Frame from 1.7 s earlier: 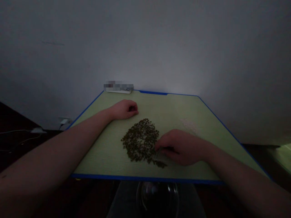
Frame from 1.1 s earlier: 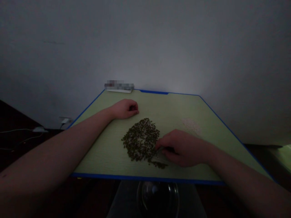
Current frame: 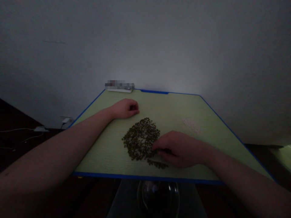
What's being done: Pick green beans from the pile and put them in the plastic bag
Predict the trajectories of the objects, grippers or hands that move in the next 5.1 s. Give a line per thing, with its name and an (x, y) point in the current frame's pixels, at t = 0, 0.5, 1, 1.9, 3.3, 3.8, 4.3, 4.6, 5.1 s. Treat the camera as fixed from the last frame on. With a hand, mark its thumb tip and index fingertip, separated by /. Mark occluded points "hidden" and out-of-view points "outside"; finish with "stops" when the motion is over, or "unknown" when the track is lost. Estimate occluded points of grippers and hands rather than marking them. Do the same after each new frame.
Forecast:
clear plastic set square: (160, 157) (160, 158) (160, 158) (158, 160) (160, 169) (167, 172) (156, 169) (153, 171) (149, 175)
small cluster of green mung beans: (158, 164) (158, 164) (158, 164) (156, 167) (160, 176) hidden hidden hidden hidden
right hand: (163, 154)/(160, 159) (165, 154)/(161, 158) (161, 155)/(158, 159) (159, 157)/(152, 160) (162, 164)/(159, 169) (169, 168)/(163, 173) (163, 162)/(141, 161) (137, 179)/(116, 189) (155, 173)/(138, 178)

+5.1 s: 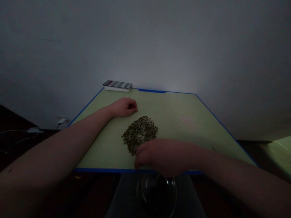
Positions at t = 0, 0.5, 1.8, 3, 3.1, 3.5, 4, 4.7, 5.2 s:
clear plastic set square: (148, 168) (166, 150) (155, 157) (176, 154) (176, 152) (179, 150) (180, 148) (176, 145) (179, 140)
right hand: (154, 166)/(138, 171) (165, 147)/(155, 147) (157, 153)/(152, 154) (172, 146)/(169, 146) (173, 144)/(169, 144) (175, 143)/(172, 142) (175, 141)/(171, 140) (171, 139)/(169, 138) (174, 135)/(171, 135)

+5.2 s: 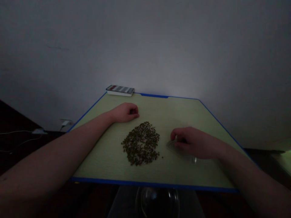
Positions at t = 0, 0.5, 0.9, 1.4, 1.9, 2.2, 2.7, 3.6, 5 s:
clear plastic set square: (182, 149) (175, 153) (178, 151) (178, 150) (175, 148) (176, 149) (174, 150) (177, 145) (173, 145)
right hand: (177, 144)/(174, 143) (171, 144)/(167, 143) (175, 143)/(171, 142) (173, 144)/(169, 142) (170, 143)/(167, 141) (171, 144)/(168, 143) (169, 145)/(165, 144) (174, 138)/(170, 137) (170, 139)/(165, 138)

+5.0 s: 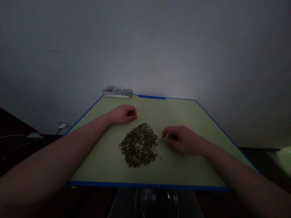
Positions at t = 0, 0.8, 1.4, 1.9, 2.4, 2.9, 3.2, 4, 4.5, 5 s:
clear plastic set square: (170, 145) (171, 145) (173, 144) (173, 146) (174, 143) (172, 144) (174, 141) (174, 139) (185, 132) (168, 135)
right hand: (167, 140)/(163, 139) (166, 141)/(162, 139) (169, 138)/(166, 136) (170, 138)/(166, 136) (170, 136)/(167, 134) (168, 137)/(165, 135) (170, 135)/(168, 133) (171, 133)/(168, 131) (182, 126)/(180, 125) (165, 130)/(160, 128)

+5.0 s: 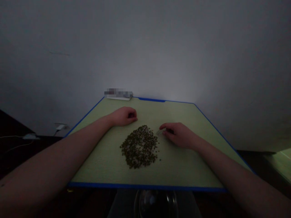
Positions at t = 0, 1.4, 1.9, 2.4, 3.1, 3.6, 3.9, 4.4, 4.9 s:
clear plastic set square: (167, 137) (173, 149) (178, 153) (176, 153) (175, 149) (173, 151) (171, 151) (180, 162) (174, 159)
left hand: (137, 120)/(134, 120) (137, 120)/(134, 119) (136, 120)/(134, 119) (137, 120)/(134, 119) (131, 116)/(135, 117) stops
right hand: (165, 133)/(160, 131) (168, 144)/(163, 144) (173, 147)/(169, 147) (170, 147)/(167, 146) (170, 143)/(167, 143) (168, 147)/(165, 147) (168, 147)/(163, 146) (177, 155)/(172, 154) (169, 153)/(165, 152)

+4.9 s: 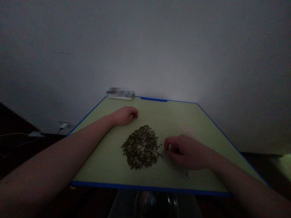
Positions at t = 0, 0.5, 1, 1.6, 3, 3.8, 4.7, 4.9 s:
clear plastic set square: (176, 161) (175, 159) (171, 155) (181, 142) (177, 139) (163, 146) (166, 151) (171, 156)
right hand: (171, 154)/(167, 153) (171, 154)/(166, 153) (166, 150)/(162, 149) (174, 136)/(172, 135) (175, 132)/(169, 131) (163, 141)/(154, 142) (166, 147)/(158, 148) (170, 151)/(163, 152)

